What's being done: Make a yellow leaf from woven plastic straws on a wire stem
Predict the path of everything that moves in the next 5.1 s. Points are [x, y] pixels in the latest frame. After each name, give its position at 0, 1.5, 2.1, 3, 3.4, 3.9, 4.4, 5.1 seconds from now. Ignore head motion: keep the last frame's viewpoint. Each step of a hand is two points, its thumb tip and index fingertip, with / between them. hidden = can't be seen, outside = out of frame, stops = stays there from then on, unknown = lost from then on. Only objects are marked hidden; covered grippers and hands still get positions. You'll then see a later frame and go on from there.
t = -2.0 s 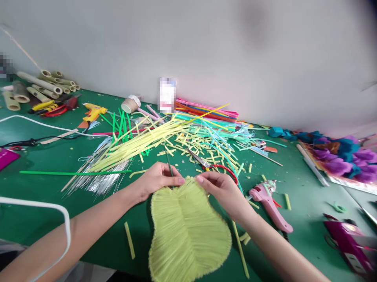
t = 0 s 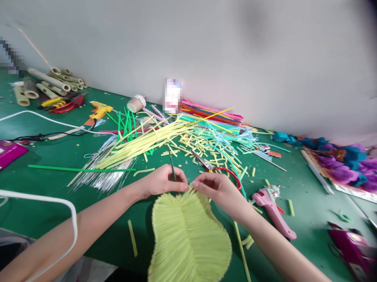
yellow-green woven leaf on wire stem: [187, 239] [184, 244] [182, 245] [194, 184] [184, 199] [177, 207] [172, 208] [171, 200]
scissors with red and yellow handles: [212, 168] [212, 168] [212, 168] [212, 168] [212, 168] [212, 168] [212, 172] [228, 178]
left hand: [191, 189]/[187, 189] [193, 195]/[189, 196] [191, 196]/[188, 196] [185, 158]/[182, 160] [194, 158]/[192, 162] [201, 182]/[201, 166] [189, 184]/[199, 174] [182, 170]/[190, 164]
right hand: [192, 184]/[192, 189] [193, 190]/[194, 194] [193, 192]/[193, 198] [227, 154]/[221, 155] [242, 166]/[221, 166] [217, 201]/[199, 188] [215, 187]/[214, 175] [220, 187]/[220, 168]

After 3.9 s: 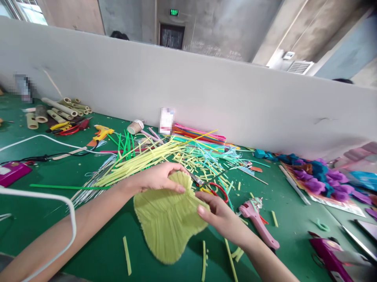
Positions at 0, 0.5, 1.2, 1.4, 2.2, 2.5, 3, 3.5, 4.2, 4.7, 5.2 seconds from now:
yellow-green woven leaf on wire stem: [170, 215] [165, 217] [165, 210] [166, 208] [178, 206] [178, 209] [172, 219] [172, 218] [176, 217] [181, 210] [181, 211]
scissors with red and yellow handles: [206, 187] [201, 186] [213, 190] [210, 191] [229, 191] [252, 189] [222, 190] [222, 189] [221, 187] [215, 184] [209, 179]
left hand: [188, 191]/[189, 180] [180, 194]/[188, 187] [174, 183]/[181, 178] [175, 182]/[183, 177] [189, 184]/[195, 175] [185, 180]/[193, 171] [184, 192]/[192, 187] [184, 192]/[192, 188] [186, 188]/[194, 180] [187, 182]/[193, 173] [187, 181]/[189, 177]
right hand: [200, 206]/[188, 199] [205, 200]/[204, 190] [207, 198]/[207, 182] [211, 199]/[211, 183] [234, 193]/[229, 181] [251, 195]/[251, 179] [232, 197]/[220, 183] [234, 193]/[219, 182] [227, 192]/[219, 181] [221, 190]/[216, 178] [215, 183]/[211, 177]

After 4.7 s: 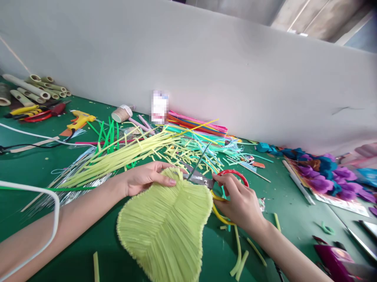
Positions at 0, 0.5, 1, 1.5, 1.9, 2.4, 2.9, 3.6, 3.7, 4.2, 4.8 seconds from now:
yellow-green woven leaf on wire stem: [167, 223] [166, 222] [167, 221] [170, 223] [162, 214] [161, 218] [159, 219] [155, 227] [155, 227] [151, 231] [151, 227]
scissors with red and yellow handles: [212, 185] [205, 179] [199, 176] [199, 178] [209, 176] [204, 186] [210, 197] stops
left hand: [176, 186]/[185, 173] [176, 183]/[181, 177] [176, 180]/[179, 177] [177, 181]/[180, 179] [176, 180]/[181, 176] [180, 184]/[177, 182] [182, 183]/[177, 179] [181, 188]/[175, 182] [181, 189]/[175, 183] [181, 196]/[175, 181] [176, 196]/[172, 192]
right hand: [220, 192]/[214, 178] [212, 183]/[207, 175] [205, 174]/[204, 178] [204, 176]/[205, 181] [206, 175]/[212, 176] [205, 179]/[202, 177] [182, 179]/[183, 182] [179, 185]/[182, 185] [180, 186]/[182, 185] [179, 188]/[181, 189] [182, 192]/[182, 194]

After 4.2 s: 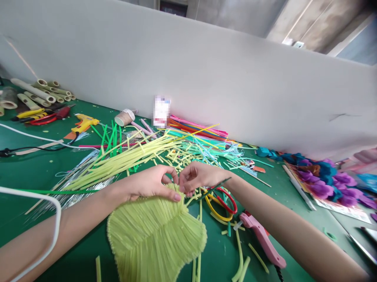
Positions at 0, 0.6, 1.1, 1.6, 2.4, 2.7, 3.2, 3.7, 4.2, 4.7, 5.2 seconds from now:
yellow-green woven leaf on wire stem: [154, 234] [155, 231] [157, 228] [173, 167] [179, 168] [190, 164] [192, 163] [189, 165] [168, 188] [167, 220] [168, 213]
bright yellow pipe cleaner: [201, 140] [201, 140] [201, 140] [201, 140] [201, 140] [201, 140] [201, 140] [201, 140] [201, 140] [201, 140] [181, 132]
left hand: [184, 200]/[177, 185] [179, 200]/[174, 195] [183, 197]/[175, 196] [174, 193]/[192, 196] [174, 207]/[174, 200] [168, 201]/[169, 206] [168, 198]/[167, 206] [168, 202]/[169, 196] [165, 192]/[170, 183] [164, 213]/[173, 199] [163, 206]/[172, 194]
right hand: [182, 192]/[183, 193] [185, 196]/[184, 198] [185, 183]/[183, 189] [203, 167]/[194, 172] [196, 184]/[198, 174] [202, 184]/[206, 174] [201, 186]/[207, 176] [200, 185]/[204, 176] [202, 171]/[200, 170] [193, 151]/[193, 153] [177, 133]/[178, 128]

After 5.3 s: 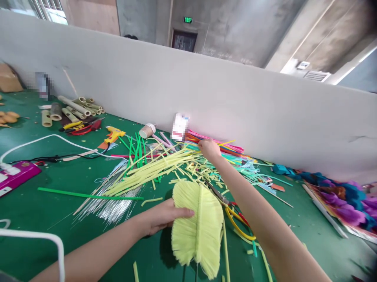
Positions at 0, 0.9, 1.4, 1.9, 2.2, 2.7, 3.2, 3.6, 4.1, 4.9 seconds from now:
yellow-green woven leaf on wire stem: [198, 224] [191, 204] [186, 224] [190, 228] [211, 210] [204, 219] [200, 197] [195, 192] [195, 192] [191, 187]
bright yellow pipe cleaner: [198, 145] [243, 183] [217, 188] [226, 198] [247, 173] [239, 170] [237, 168] [237, 168] [234, 167] [224, 177]
left hand: [195, 215]/[197, 205] [183, 196]/[186, 189] [182, 187]/[189, 174] [206, 193]/[209, 183] [218, 167]/[218, 160] [215, 170]/[209, 170] [206, 156]/[203, 156] [200, 153]/[198, 153] [202, 153]/[198, 154] [199, 150]/[194, 151]
right hand: [198, 145]/[199, 141] [251, 197]/[241, 181] [227, 193]/[212, 184] [228, 198]/[220, 201] [246, 174]/[227, 171] [229, 171]/[217, 172] [242, 175]/[235, 173] [243, 177]/[235, 171] [237, 175]/[231, 173] [225, 180]/[220, 175]

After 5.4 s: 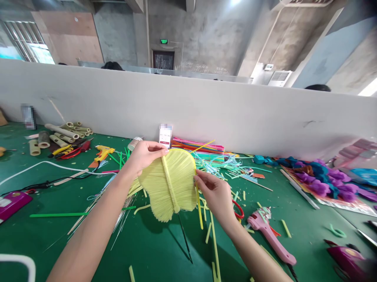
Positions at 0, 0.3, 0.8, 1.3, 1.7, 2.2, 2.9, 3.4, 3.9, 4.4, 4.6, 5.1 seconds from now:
yellow-green woven leaf on wire stem: [170, 183] [170, 184] [169, 176] [170, 177] [168, 175] [167, 175] [167, 171] [164, 165] [164, 165] [164, 165] [169, 167] [174, 167]
bright yellow pipe cleaner: [195, 170] [194, 170] [193, 160] [192, 159] [190, 158] [190, 158] [190, 153] [189, 145] [189, 143] [189, 141] [194, 142] [200, 143]
left hand: [169, 152]/[168, 151] [170, 151]/[168, 151] [165, 146]/[163, 146] [166, 146]/[163, 146] [164, 145]/[161, 145] [164, 146]/[161, 145] [159, 142]/[156, 141] [152, 136]/[149, 137] [150, 136]/[147, 136] [150, 135]/[147, 135] [153, 136]/[151, 136] [157, 137]/[154, 137]
right hand: [196, 177]/[193, 172] [195, 180]/[192, 172] [196, 180]/[193, 170] [199, 180]/[191, 172] [203, 191]/[190, 168] [202, 195]/[193, 169] [200, 191]/[194, 167] [202, 185]/[196, 179] [203, 197]/[191, 183] [213, 197]/[195, 181] [209, 198]/[196, 185] [207, 195]/[200, 187]

